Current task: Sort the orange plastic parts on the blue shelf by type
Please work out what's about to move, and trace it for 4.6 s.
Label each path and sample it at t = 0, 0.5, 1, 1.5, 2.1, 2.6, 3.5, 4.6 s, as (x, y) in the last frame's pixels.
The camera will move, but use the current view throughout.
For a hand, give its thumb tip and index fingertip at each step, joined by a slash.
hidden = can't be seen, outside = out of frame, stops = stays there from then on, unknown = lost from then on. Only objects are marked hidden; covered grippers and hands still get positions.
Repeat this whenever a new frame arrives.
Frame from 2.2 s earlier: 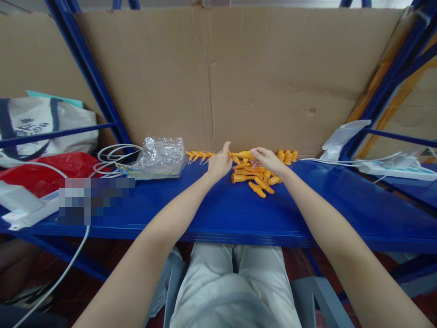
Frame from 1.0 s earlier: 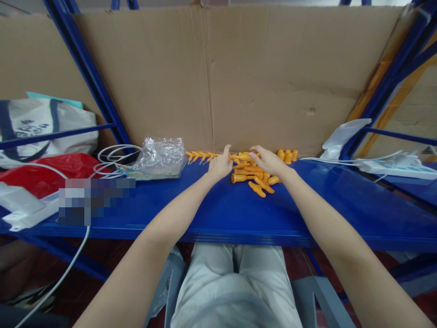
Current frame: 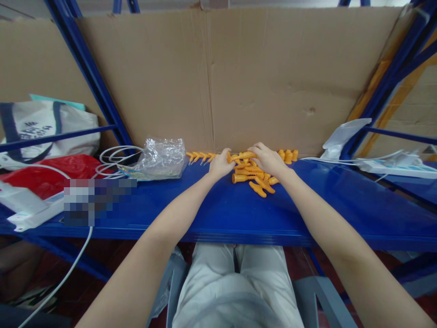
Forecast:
left hand: (232, 161)/(230, 151) (228, 158)/(227, 145) (229, 157)/(227, 142) (233, 162)/(230, 152) (237, 166)/(234, 157) (235, 167)/(233, 159) (231, 164)/(228, 152) (232, 165)/(231, 162)

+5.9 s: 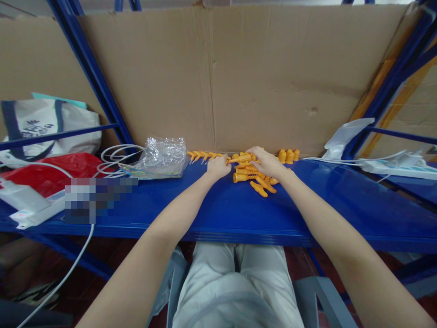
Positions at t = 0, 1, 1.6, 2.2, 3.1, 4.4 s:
orange plastic corkscrew sleeve: (246, 158) (248, 160) (258, 153) (263, 142) (298, 163) hidden
right hand: (252, 161)/(243, 154) (252, 165)/(246, 159) (260, 158)/(253, 161) (264, 150)/(256, 146) (294, 164)/(291, 163) unknown

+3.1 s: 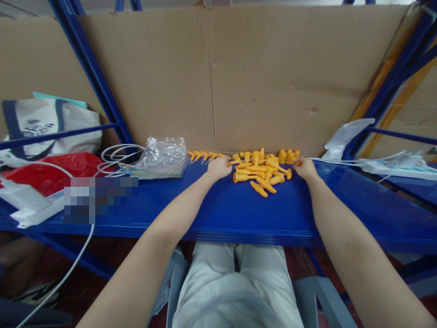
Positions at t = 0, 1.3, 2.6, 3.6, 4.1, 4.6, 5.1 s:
orange T-handle corkscrew: (230, 163) (230, 163) (230, 163) (216, 166) (219, 165) stops
left hand: (229, 165)/(229, 160) (229, 165)/(230, 161) (229, 166)/(229, 160) (212, 166)/(215, 164) (214, 164)/(219, 162) (222, 168)/(227, 167) (222, 164)/(221, 166)

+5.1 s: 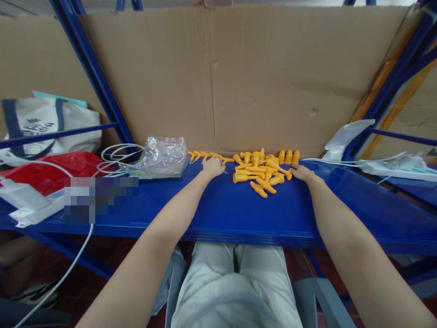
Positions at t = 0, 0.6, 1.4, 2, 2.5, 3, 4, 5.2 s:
orange T-handle corkscrew: (221, 164) (213, 148) (221, 154) stops
orange T-handle corkscrew: hidden hidden hidden hidden hidden hidden (239, 157) (231, 142)
left hand: (222, 164)/(221, 166) (215, 157)/(216, 153) (227, 161)/(224, 158) (225, 159)/(226, 158) (226, 162)/(228, 158) (225, 161)/(223, 157) (239, 163)/(242, 164) (236, 145)/(235, 151)

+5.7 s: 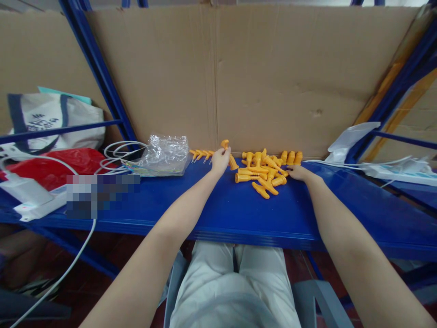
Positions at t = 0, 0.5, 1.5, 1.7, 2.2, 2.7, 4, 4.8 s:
orange T-handle corkscrew: (225, 145) (226, 144) (239, 150) (239, 154) stops
orange plastic corkscrew sleeve: (232, 162) (237, 159) (259, 155) (257, 156) (254, 156) stops
left hand: (229, 146)/(229, 154) (230, 141)/(231, 149) (241, 152)/(239, 143) (237, 158)/(238, 141) (234, 159)/(237, 145) (233, 158)/(235, 144) stops
right hand: (285, 172)/(282, 168) (289, 168)/(282, 165) (252, 157)/(252, 154) (251, 160)/(250, 155) (249, 159)/(248, 151) (251, 153)/(252, 154) (252, 160)/(252, 156) (251, 155)/(252, 157)

